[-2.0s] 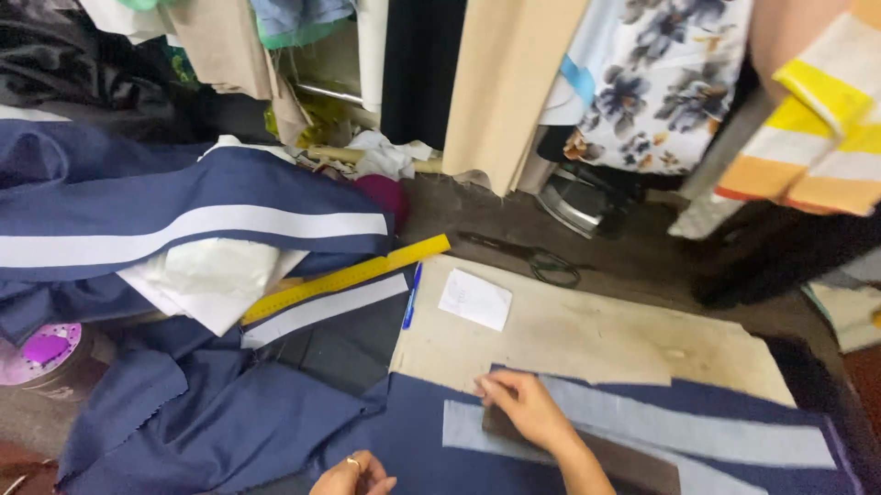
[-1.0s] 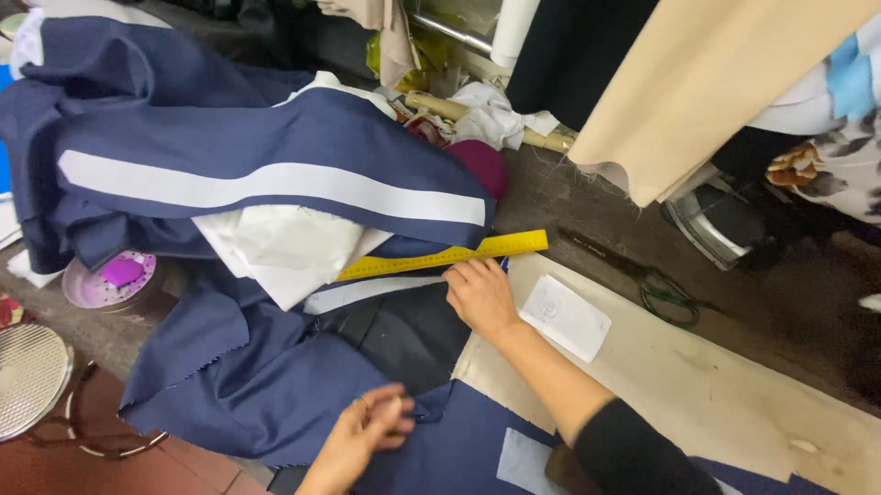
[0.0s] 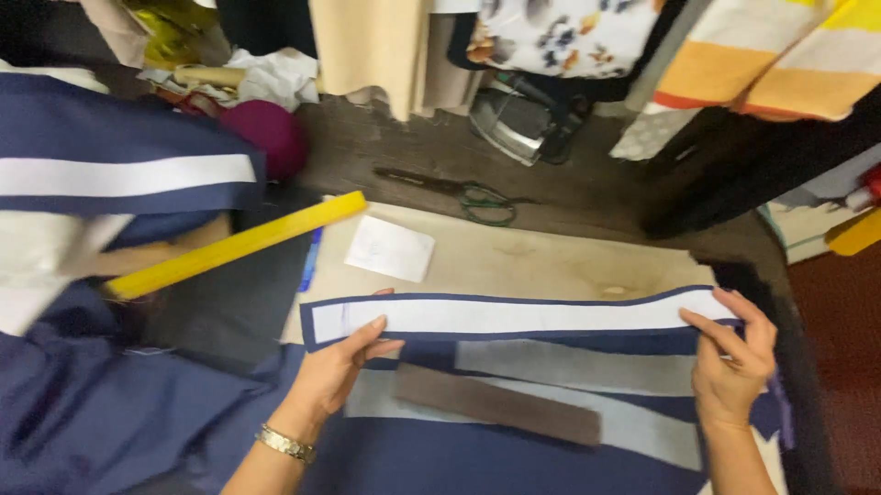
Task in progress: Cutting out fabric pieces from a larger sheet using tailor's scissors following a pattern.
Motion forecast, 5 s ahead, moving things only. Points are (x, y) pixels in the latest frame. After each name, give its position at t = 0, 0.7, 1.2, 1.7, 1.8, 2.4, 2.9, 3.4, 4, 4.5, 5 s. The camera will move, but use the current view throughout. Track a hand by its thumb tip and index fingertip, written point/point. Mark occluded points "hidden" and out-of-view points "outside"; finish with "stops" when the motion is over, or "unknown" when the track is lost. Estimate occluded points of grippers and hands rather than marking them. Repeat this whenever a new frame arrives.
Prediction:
narrow navy fabric strip with white interfacing: (516, 316) (573, 305) (587, 302) (575, 305) (570, 306) (585, 347) (552, 398) outside outside (532, 401) (533, 408)
brown wooden block: (498, 404) (477, 402) (475, 249) (499, 241) stops
left hand: (386, 323)/(386, 307) (510, 419)/(528, 390) (504, 270)/(519, 235) (564, 289)/(565, 276) (593, 357)/(593, 344) (550, 349)/(570, 356) (487, 359)/(529, 333) (538, 482)/(565, 437) outside (378, 376)/(362, 367) (356, 381)/(340, 396)
right hand: (714, 327)/(689, 312) (734, 328)/(722, 318) (728, 328)/(714, 320) (656, 335)/(642, 314) (658, 330)/(648, 318) (649, 466)/(631, 456) outside (702, 454)/(596, 439) outside (644, 428)/(644, 424) (688, 439)/(687, 436)

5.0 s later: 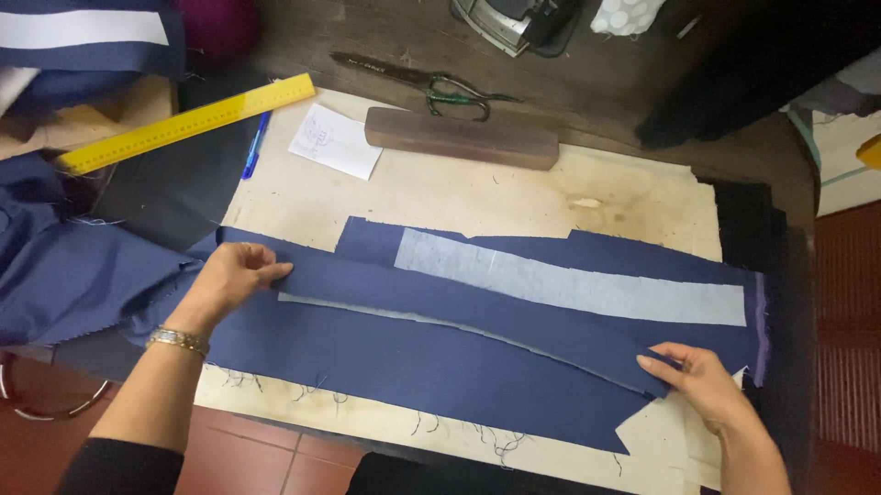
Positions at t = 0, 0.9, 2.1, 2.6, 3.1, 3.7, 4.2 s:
narrow navy fabric strip with white interfacing: (461, 308) (453, 305) (472, 308) (462, 306) (474, 305) (477, 311) (571, 339)
left hand: (290, 267)/(270, 278) (290, 274)/(277, 283) (305, 274)/(291, 285) (294, 272)/(281, 282) (300, 274)/(287, 279) (299, 263)/(272, 243) (138, 32)/(151, 65)
right hand: (640, 362)/(642, 360) (650, 362)/(650, 366) (655, 362)/(661, 372) (655, 360)/(662, 373) (649, 358)/(682, 378) (667, 361)/(678, 356) (591, 262)/(586, 268)

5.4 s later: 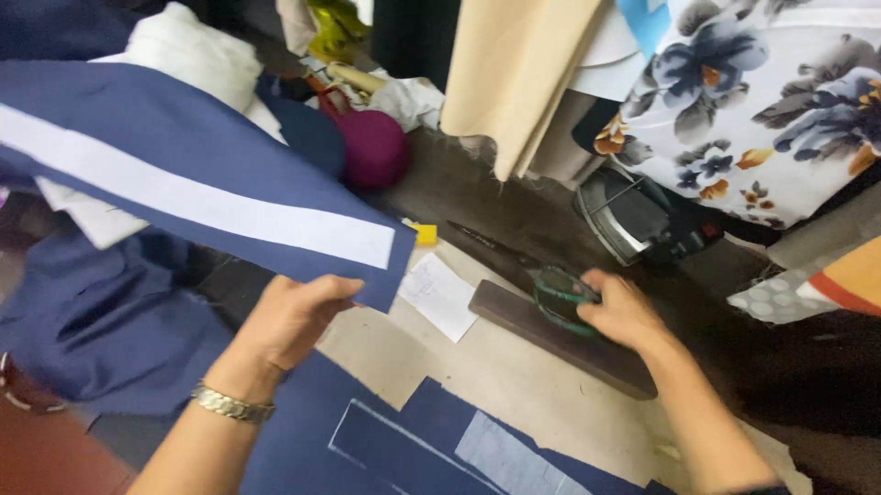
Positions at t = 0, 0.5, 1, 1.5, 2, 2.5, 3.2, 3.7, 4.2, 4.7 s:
large navy fabric with pointed white strip: (172, 193) (143, 333) (229, 461) (381, 490) outside outside outside outside outside outside
green-handled tailor's scissors: (534, 272) (407, 373) outside outside outside outside outside outside outside outside
left hand: (347, 301)/(348, 274) (364, 468)/(377, 461) (119, 275)/(116, 272) (229, 269)/(164, 265) outside outside/(475, 478) outside outside outside outside
right hand: (583, 310)/(578, 289) (381, 430)/(415, 452) outside outside outside outside outside outside outside outside

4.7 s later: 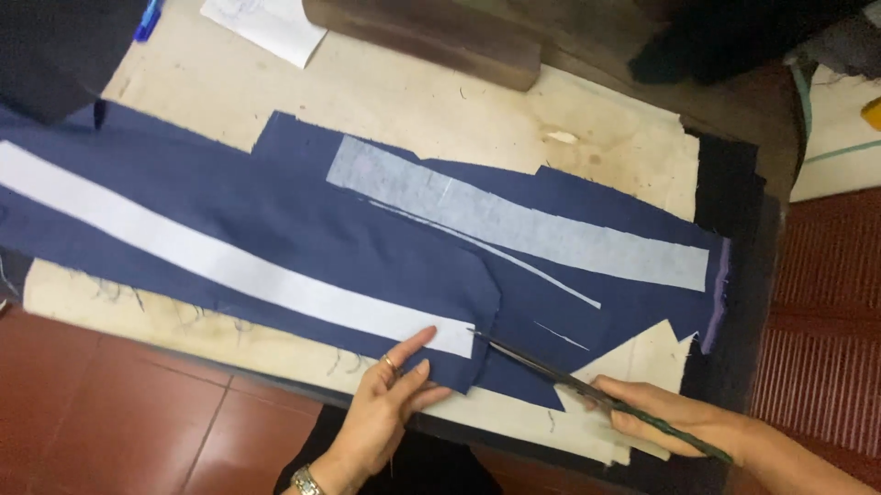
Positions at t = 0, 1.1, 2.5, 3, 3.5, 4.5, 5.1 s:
large navy fabric with pointed white strip: (220, 261) (225, 278) (212, 276) (210, 274) (209, 276) (206, 279) (198, 278)
green-handled tailor's scissors: (592, 392) (599, 357) (570, 353) (560, 349) (558, 351) (519, 345) (469, 338)
left hand: (430, 363)/(434, 327) (387, 360)/(401, 330) (386, 362)/(401, 331) (386, 364)/(399, 331) (385, 362)/(395, 331) (381, 361)/(371, 341) (283, 324)/(282, 297)
right hand: (617, 420)/(590, 394) (608, 377)/(589, 364) (570, 376)/(581, 381) (556, 376)/(573, 375) (553, 374)/(568, 374) (508, 365)/(532, 368) (462, 360)/(488, 361)

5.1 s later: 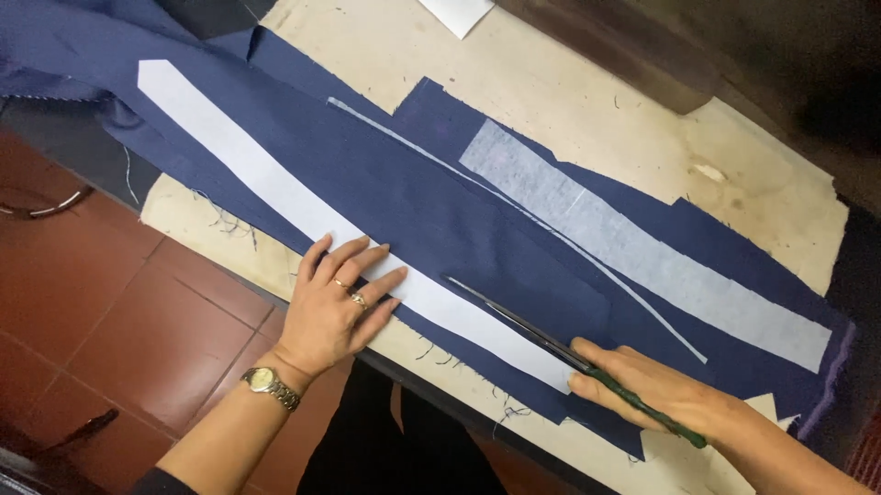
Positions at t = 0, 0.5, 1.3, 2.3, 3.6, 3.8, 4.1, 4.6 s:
large navy fabric with pointed white strip: (330, 231) (331, 234) (306, 216) (294, 208) (287, 205) (281, 199) (278, 199) (273, 195)
green-handled tailor's scissors: (575, 360) (573, 358) (533, 348) (492, 330) (440, 302) (445, 305) (438, 303) (406, 273)
left hand: (399, 299)/(407, 271) (398, 308)/(425, 277) (393, 298)/(385, 270) (315, 245)/(318, 203) (270, 193)/(273, 154) (256, 181)/(262, 144) (253, 178)/(260, 141) (244, 170)/(241, 131)
right hand: (567, 382)/(590, 390) (560, 376)/(586, 387) (513, 359)/(536, 376) (464, 339)/(489, 354) (418, 315)/(436, 332) (423, 315)/(437, 326) (414, 310)/(434, 332) (381, 281)/(403, 297)

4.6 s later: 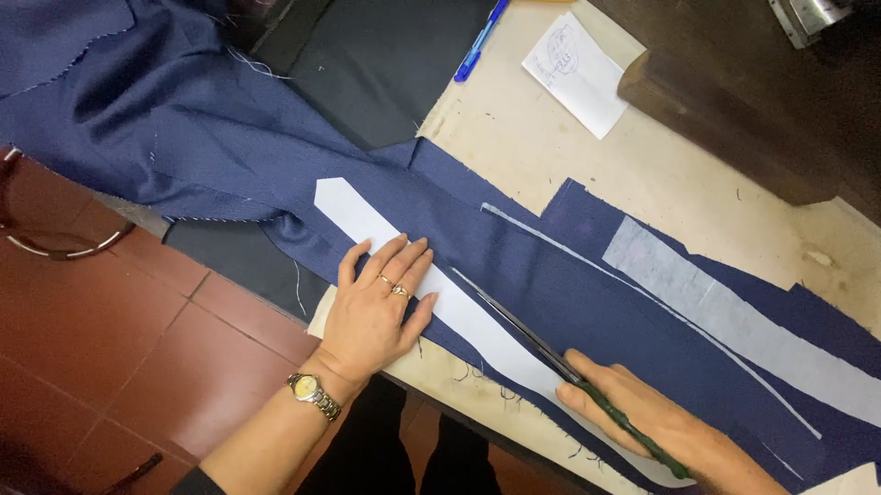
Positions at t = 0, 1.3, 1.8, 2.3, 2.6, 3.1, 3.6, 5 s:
large navy fabric with pointed white strip: (468, 316) (466, 310) (490, 329) (503, 343) (495, 343) (542, 380) (633, 422) (637, 420)
green-handled tailor's scissors: (573, 375) (564, 364) (710, 357) (690, 347) (706, 348) (765, 353) (876, 393) (680, 429)
left hand: (436, 291)/(431, 252) (423, 281)/(410, 262) (510, 391)/(535, 372) (539, 402)/(561, 392) (572, 438)/(604, 388) outside/(703, 466) (736, 449)/(716, 432) (504, 328)/(487, 321)
right hand: (557, 388)/(564, 395) (546, 383)/(581, 391) (687, 391)/(719, 374) (676, 374)/(700, 366) (686, 377)/(706, 368) (745, 385)/(761, 373) (853, 429)/outside (667, 455)/(680, 448)

